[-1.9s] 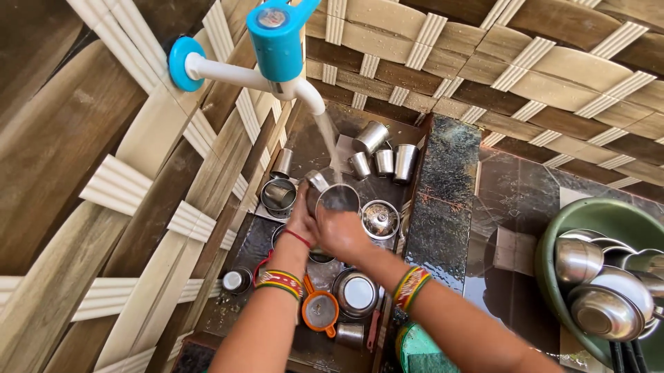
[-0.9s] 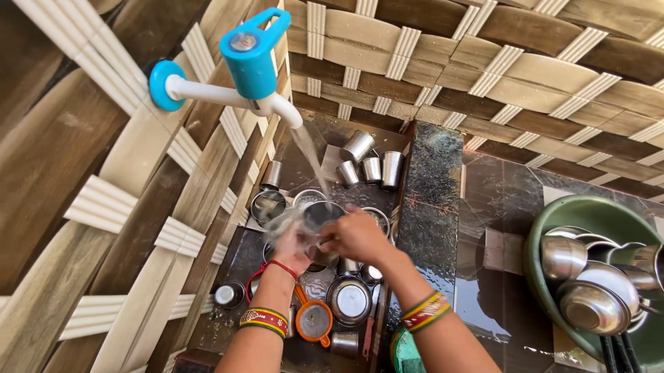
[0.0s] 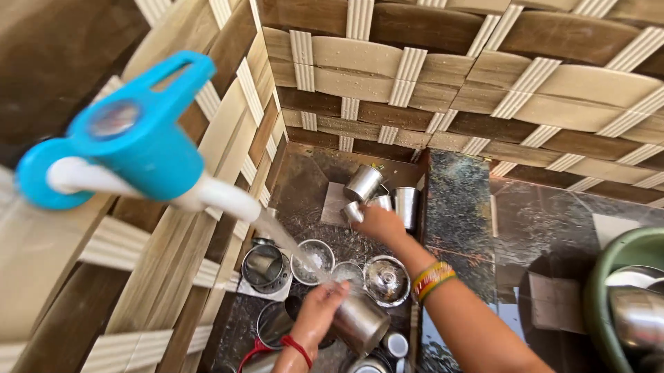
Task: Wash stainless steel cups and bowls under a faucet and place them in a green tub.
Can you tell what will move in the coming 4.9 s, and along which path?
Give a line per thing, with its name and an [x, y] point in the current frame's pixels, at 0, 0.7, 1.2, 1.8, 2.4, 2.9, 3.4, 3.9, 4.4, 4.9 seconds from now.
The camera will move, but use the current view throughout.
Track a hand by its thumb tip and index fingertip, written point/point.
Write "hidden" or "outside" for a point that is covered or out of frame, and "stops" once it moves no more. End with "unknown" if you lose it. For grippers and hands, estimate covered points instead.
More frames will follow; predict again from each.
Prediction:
steel mug with handle: [356, 319] [331, 319] [307, 344] outside outside outside outside stops
ribbed steel mug: [363, 183] [330, 243] [321, 284] [321, 284] [321, 284] [321, 284] [321, 284] [321, 284] [322, 291] [336, 269]
left hand: [345, 288]/[351, 287] [354, 347]/[345, 330] [311, 368]/[310, 354] [304, 368]/[306, 343] outside outside outside [470, 344]/[468, 340] [315, 311]/[321, 304] [313, 279]/[314, 272]
right hand: [349, 222]/[361, 216] [336, 267]/[343, 263] [352, 320]/[343, 300] [346, 347]/outside outside outside outside outside/[495, 351] [337, 323]/[328, 303] [353, 295]/[346, 286]

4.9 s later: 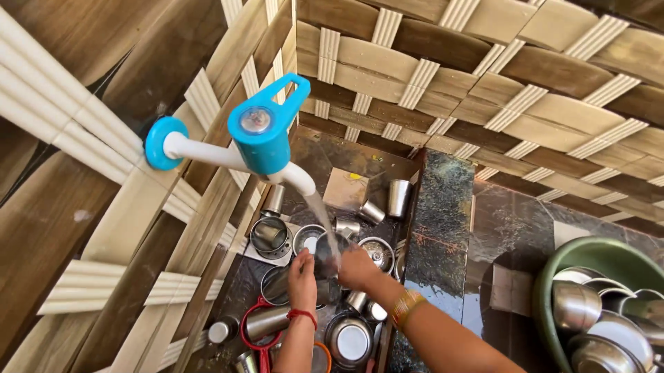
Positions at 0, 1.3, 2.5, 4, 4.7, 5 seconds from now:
ribbed steel mug: [331, 252] [318, 257] [373, 319] outside outside outside
left hand: [310, 259]/[310, 253] [287, 241]/[315, 238] [358, 282]/[372, 288] outside/[635, 372] outside outside/[374, 364]
right hand: [344, 275]/[338, 268] [319, 291]/[316, 280] [375, 276]/[368, 286] outside outside [386, 372]/[380, 359]

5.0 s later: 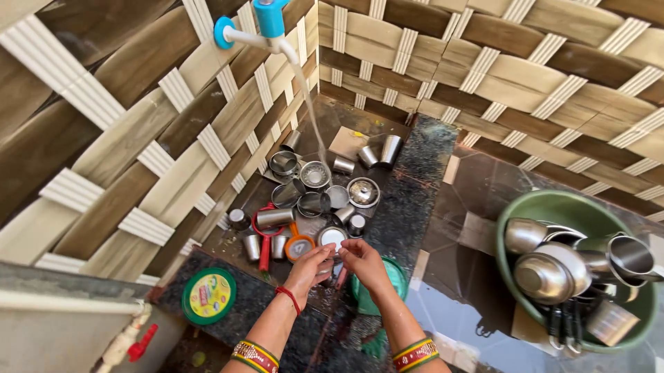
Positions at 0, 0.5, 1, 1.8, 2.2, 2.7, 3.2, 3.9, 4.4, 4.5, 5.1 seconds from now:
steel bowl: [332, 239] [331, 245] [324, 229] [323, 151] [313, 167] [320, 147] [318, 161] [324, 176] [310, 167] [310, 159] [280, 146]
steel lid with knob: [362, 192] [362, 192] [362, 192] [362, 192] [362, 192] [362, 192] [362, 192] [362, 192] [352, 182] [343, 185] [317, 171]
left hand: [326, 250]/[335, 247] [299, 232]/[308, 229] [297, 223]/[304, 224] [316, 159]/[316, 158] [301, 171]/[306, 158] [305, 147]/[314, 148] [294, 178]/[304, 183] [313, 174]/[315, 175] [297, 169]/[297, 169] [297, 162]/[295, 158] [278, 160]/[258, 141]
right hand: [341, 249]/[340, 245] [323, 253]/[336, 231] [316, 250]/[334, 210] [317, 181]/[319, 177] [326, 185]/[316, 174] [319, 172]/[310, 159] [323, 183]/[312, 174] [369, 187]/[373, 186] [353, 188]/[357, 182] [345, 186]/[351, 182] [335, 151]/[309, 154]

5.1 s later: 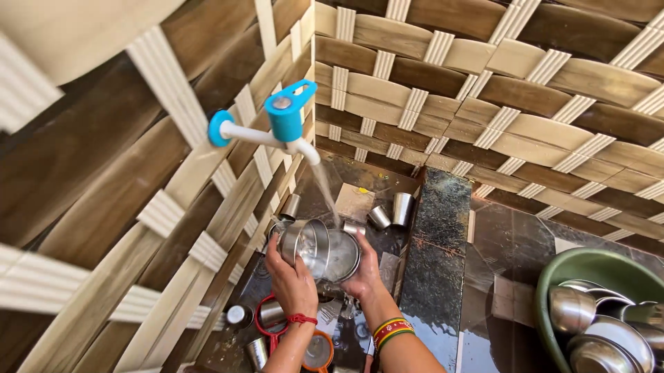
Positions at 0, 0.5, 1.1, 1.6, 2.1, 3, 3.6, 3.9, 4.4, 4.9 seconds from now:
steel bowl: [305, 249] [265, 292] [309, 313] [352, 361] outside [625, 302] [600, 290] [613, 294] stops
steel lid with knob: [340, 256] [306, 270] [388, 317] [394, 352] [488, 325] [612, 290] [585, 276] [576, 270] stops
left hand: [298, 256]/[273, 234] [257, 286]/[236, 278] [282, 306]/[274, 288] [315, 343]/[319, 326] outside/[401, 372] [603, 311]/[592, 293] [570, 313]/[564, 301] [519, 335]/[518, 326] [400, 332]/[405, 321] [285, 335]/[293, 327]
right hand: [358, 230]/[328, 234] [334, 266]/[310, 247] [408, 299]/[406, 287] [405, 351]/[386, 337] outside [614, 301]/[607, 293] [583, 296]/[598, 301] [513, 349]/[515, 334] [405, 353]/[400, 345] [333, 357]/[323, 344]

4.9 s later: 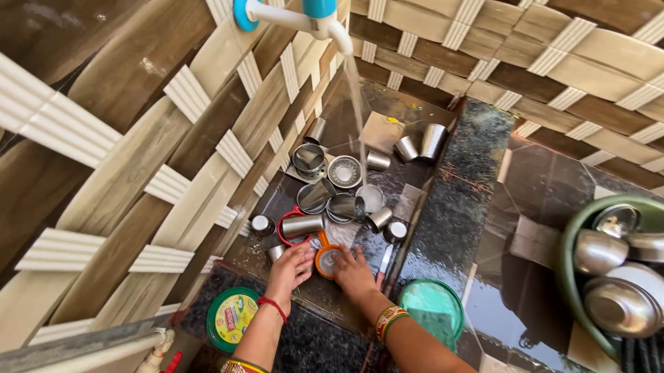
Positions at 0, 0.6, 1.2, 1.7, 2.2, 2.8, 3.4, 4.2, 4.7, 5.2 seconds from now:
orange tea strainer: [330, 260] [352, 169] [363, 168] [359, 150] [357, 125] [377, 125] [342, 147] [356, 175] [453, 221] [619, 212]
red tea strainer: [296, 228] [287, 234] [317, 162] [353, 159] [341, 132] [351, 147] [345, 151] [361, 179] [453, 223] [613, 215]
left hand: [300, 250]/[308, 246] [284, 237]/[267, 239] [316, 183]/[309, 167] [346, 136]/[334, 131] [341, 127]/[351, 130] [340, 133]/[350, 132] [331, 137]/[339, 135] [350, 187]/[346, 178] [443, 241]/[434, 220] [568, 266]/[564, 256]
right hand: [343, 275]/[335, 264] [356, 151]/[349, 155] [367, 157]/[363, 160] [364, 143]/[360, 141] [349, 122]/[351, 123] [374, 122]/[373, 122] [354, 131]/[348, 134] [361, 216]/[376, 195] [473, 269]/[474, 249] [597, 235]/[601, 220]

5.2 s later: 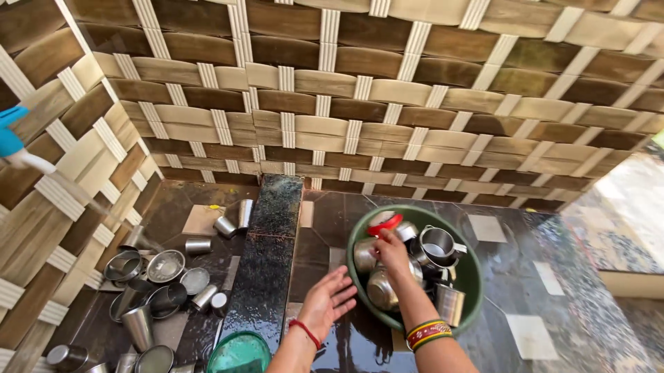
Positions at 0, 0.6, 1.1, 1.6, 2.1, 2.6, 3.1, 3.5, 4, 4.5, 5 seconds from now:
tall steel tumbler: [245, 213] [245, 213] [245, 213] [245, 213] [245, 213] [244, 226] [236, 247] [192, 264] [137, 254] [149, 248] [176, 254]
left hand: [339, 275]/[345, 268] [331, 285]/[339, 280] [198, 346]/[214, 338] [202, 293]/[211, 290] [234, 288]/[229, 268] [231, 285]/[230, 276] [233, 290]/[226, 264] [209, 322]/[207, 308] [156, 322]/[163, 316] [158, 233]/[170, 236] [163, 240]/[174, 244]
right hand: [376, 241]/[379, 230] [344, 283]/[341, 275] [220, 339]/[213, 339] [200, 290]/[203, 282] [243, 253]/[245, 232] [236, 248]/[247, 221] [232, 249]/[244, 239] [201, 286]/[207, 281] [153, 271]/[158, 263] [142, 261]/[147, 255] [157, 247]/[159, 250]

